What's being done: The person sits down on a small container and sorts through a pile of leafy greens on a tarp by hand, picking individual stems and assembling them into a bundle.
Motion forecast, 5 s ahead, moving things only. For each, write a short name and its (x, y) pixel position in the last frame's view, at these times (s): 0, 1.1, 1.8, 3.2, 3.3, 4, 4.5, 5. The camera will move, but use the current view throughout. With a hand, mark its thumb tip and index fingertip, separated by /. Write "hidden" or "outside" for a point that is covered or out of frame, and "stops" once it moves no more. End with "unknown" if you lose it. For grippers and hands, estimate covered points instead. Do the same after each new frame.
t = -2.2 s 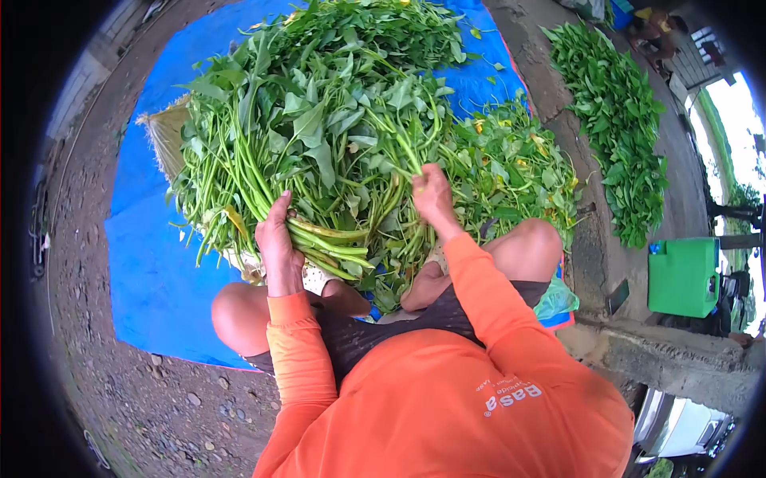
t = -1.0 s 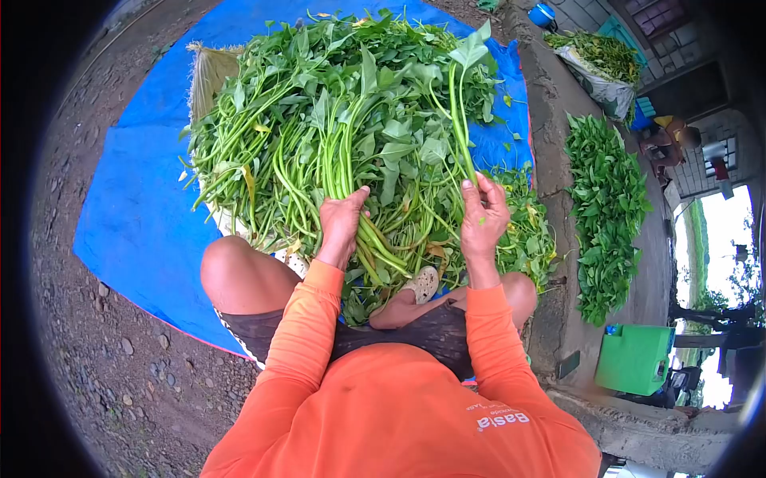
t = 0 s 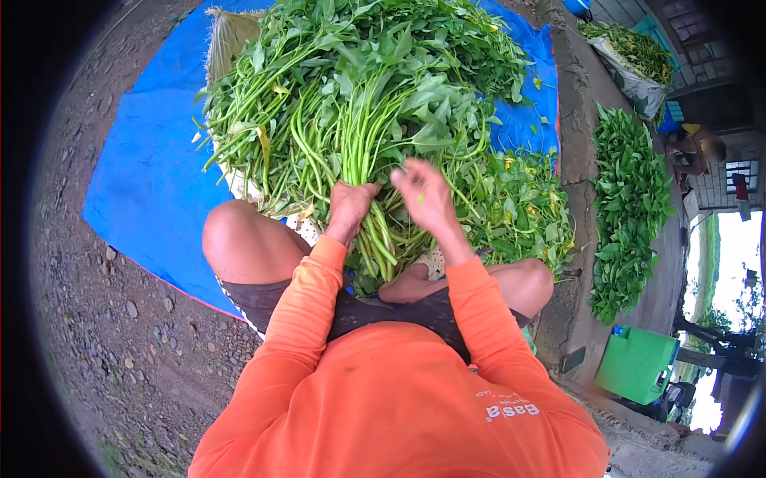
bundle of leafy green stems: (361, 137) (322, 128) (334, 121) (361, 126) (361, 126) (345, 120) (361, 119) (366, 113)
long leafy green stem: hidden hidden hidden hidden hidden hidden (477, 148) (536, 125)
left hand: (375, 188)/(371, 190) (346, 149)/(341, 158) (350, 150)/(343, 157) (381, 161)/(379, 159) (378, 159)/(377, 160) (363, 144)/(363, 152) (374, 151)/(368, 162) (384, 144)/(379, 155)
right hand: (394, 177)/(405, 165) (369, 206)/(344, 223) (455, 171)/(468, 170) (387, 148)/(385, 147) (387, 158)/(383, 161) (495, 174)/(478, 181) (471, 147)/(472, 152) (532, 147)/(531, 139)

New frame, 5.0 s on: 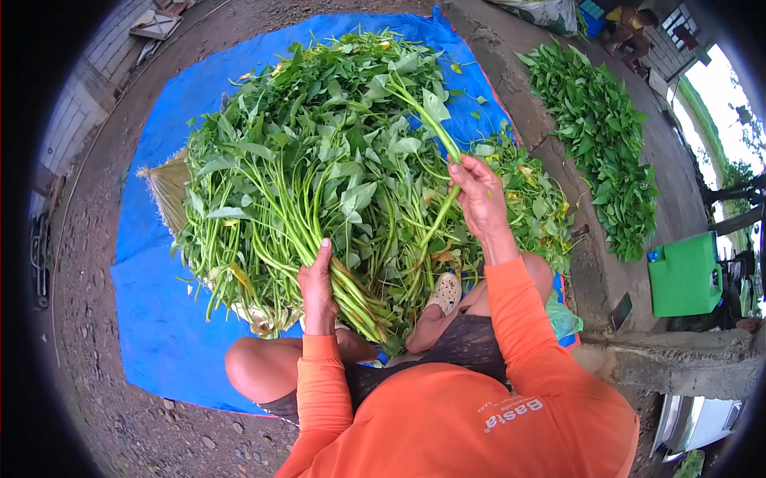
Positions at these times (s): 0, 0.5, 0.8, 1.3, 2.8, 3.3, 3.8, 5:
bundle of leafy green stems: (297, 221) (314, 238) (315, 239) (310, 242) (371, 226) (326, 241) (322, 237) (304, 246)
left hand: (326, 240)/(329, 248) (334, 254)/(345, 259) (344, 259)/(344, 260) (337, 255)/(339, 259) (381, 263)/(371, 247) (345, 262)/(344, 264) (337, 256)/(349, 264) (317, 263)/(322, 264)
right hand: (453, 167)/(450, 156) (360, 281)/(359, 277) (361, 274)/(361, 271) (405, 251)/(408, 235) (380, 222)/(363, 216) (368, 294)/(369, 292) (368, 291)/(363, 284) (370, 304)/(360, 294)

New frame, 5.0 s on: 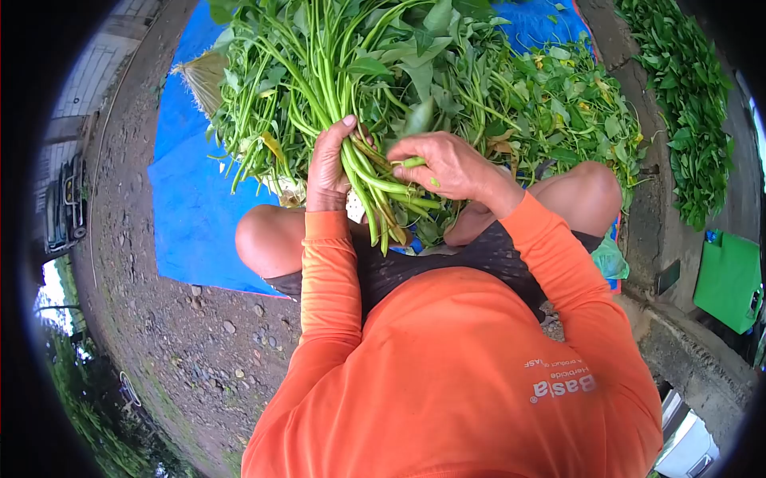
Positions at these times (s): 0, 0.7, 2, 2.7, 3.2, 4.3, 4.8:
bundle of leafy green stems: (333, 96) (309, 87) (259, 102) (268, 98) (267, 99) (227, 132) (218, 141)
handful of leafy greens: hidden hidden (459, 101) (452, 105) (511, 51) (408, 73) (405, 64)
left hand: (347, 117)/(355, 120) (334, 102)/(334, 106) (280, 115)/(284, 120) (284, 110)/(290, 117) (285, 99)/(292, 103) (249, 142)/(257, 144) (251, 157)/(252, 156)
right hand: (403, 167)/(394, 154) (492, 103)/(498, 102) (472, 95)/(503, 110) (434, 140)/(465, 128) (517, 78)/(517, 55) (420, 104)/(432, 92) (397, 121)/(396, 110)

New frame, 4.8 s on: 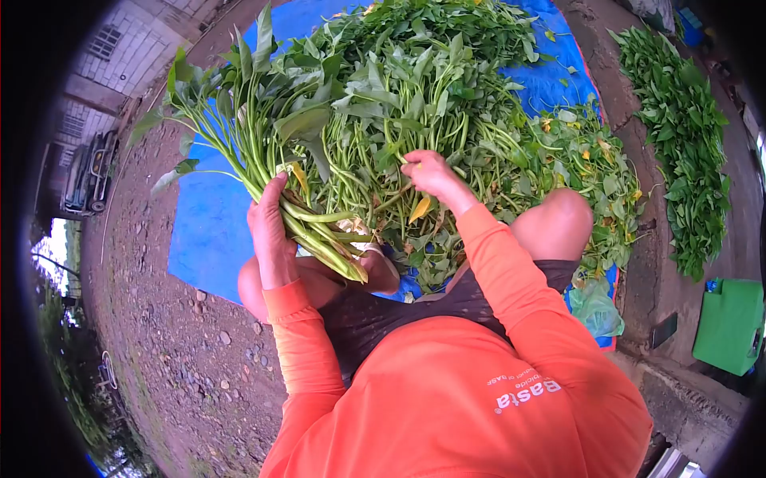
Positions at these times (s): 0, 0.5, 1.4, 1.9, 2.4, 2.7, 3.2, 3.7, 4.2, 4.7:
bundle of leafy green stems: (257, 155) (295, 134) (338, 152) (337, 158) (333, 166) (331, 161) (341, 158) (344, 165) (363, 145) (312, 157)
long leafy green stem: (397, 143) (436, 66) hidden hidden hidden hidden hidden hidden hidden hidden
thick leafy green stem: hidden hidden hidden hidden (303, 177) (298, 86) (367, 149) hidden hidden hidden
left hand: (281, 175)/(282, 175) (322, 156)/(322, 157) (365, 167)/(369, 167) (368, 169)/(371, 169) (309, 181)/(350, 157) (341, 164)/(359, 166) (344, 167)/(365, 169) (369, 176)/(369, 184) (367, 193)/(362, 172) (343, 174)/(337, 171)
right hand: (407, 169)/(408, 160) (478, 147)/(479, 131) (364, 211)/(387, 166) (364, 207)/(371, 191) (338, 187)/(343, 187) (343, 116)/(344, 109) (389, 184)/(389, 177) (374, 203)/(379, 195) (354, 99)/(372, 116) (355, 210)/(375, 189)

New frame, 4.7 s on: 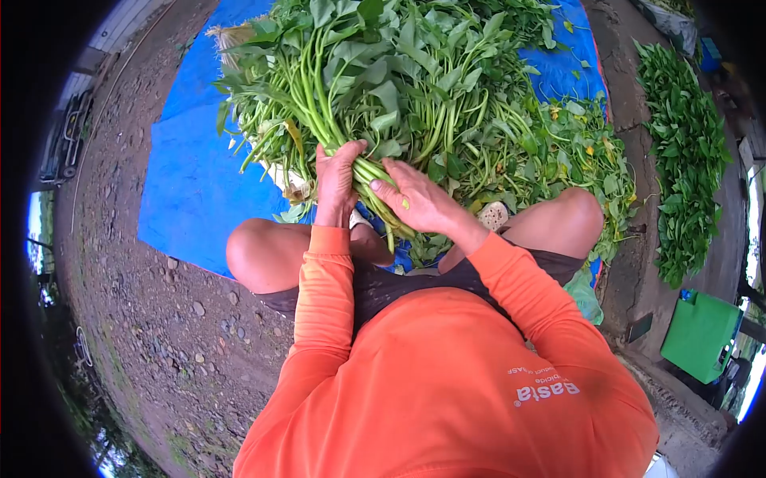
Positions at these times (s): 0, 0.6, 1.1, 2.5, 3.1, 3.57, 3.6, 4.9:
bundle of leafy green stems: (323, 117) (314, 112) (317, 108) (324, 115) (363, 117) (303, 110) (303, 109) (269, 118)
long leafy green stem: hidden (452, 113) (466, 66) hidden hidden hidden hidden hidden
left hand: (357, 141)/(350, 136) (350, 139)/(345, 138) (353, 140)/(349, 138) (357, 137)/(358, 139) (386, 153)/(389, 152) (332, 129)/(339, 132) (330, 130)/(339, 133) (295, 140)/(303, 142)
right hand: (373, 185)/(390, 160) (429, 140)/(437, 147) (473, 134)/(472, 120) (388, 200)/(388, 194) (403, 187)/(399, 182) (473, 174)/(478, 163) (497, 154)/(502, 143) (417, 153)/(423, 154)

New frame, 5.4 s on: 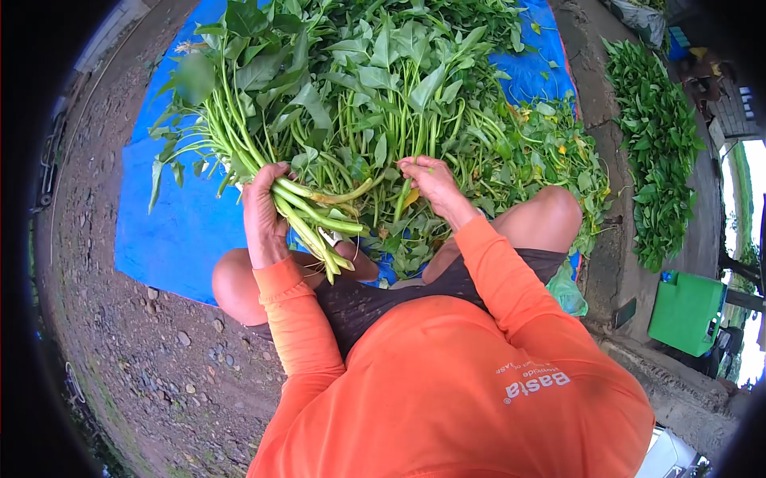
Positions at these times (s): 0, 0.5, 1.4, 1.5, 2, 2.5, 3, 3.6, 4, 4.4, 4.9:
bundle of leafy green stems: (243, 141) (253, 143) (268, 135) (273, 134) (315, 133) (352, 150) (348, 142) (270, 145) (97, 221) (105, 208) (107, 209)
branched leafy green stem: (419, 141) (435, 148) (474, 101) (474, 86) (451, 40) (381, 162) hidden hidden hidden hidden hidden
handful of greens with a yellow leaf: hidden hidden hidden hidden hidden hidden hidden hidden (254, 107) (256, 103) (322, 50)
left hand: (277, 163)/(283, 166) (283, 166)/(289, 168) (303, 167)/(308, 167) (309, 166)/(313, 166) (353, 161)/(352, 159) (375, 166)/(369, 167) (374, 192)/(338, 178) (300, 170)/(297, 162) (123, 201)/(121, 205) (128, 198)/(126, 202) (130, 198)/(130, 196)
right hand: (403, 161)/(401, 162) (455, 160)/(436, 170) (507, 149)/(501, 144) (511, 155)/(506, 144) (477, 108)/(479, 95) (401, 196)/(399, 199) (381, 103)/(398, 100) (333, 27)/(340, 24) (262, 118)/(276, 117) (242, 111)/(286, 90) (306, 52)/(315, 45)

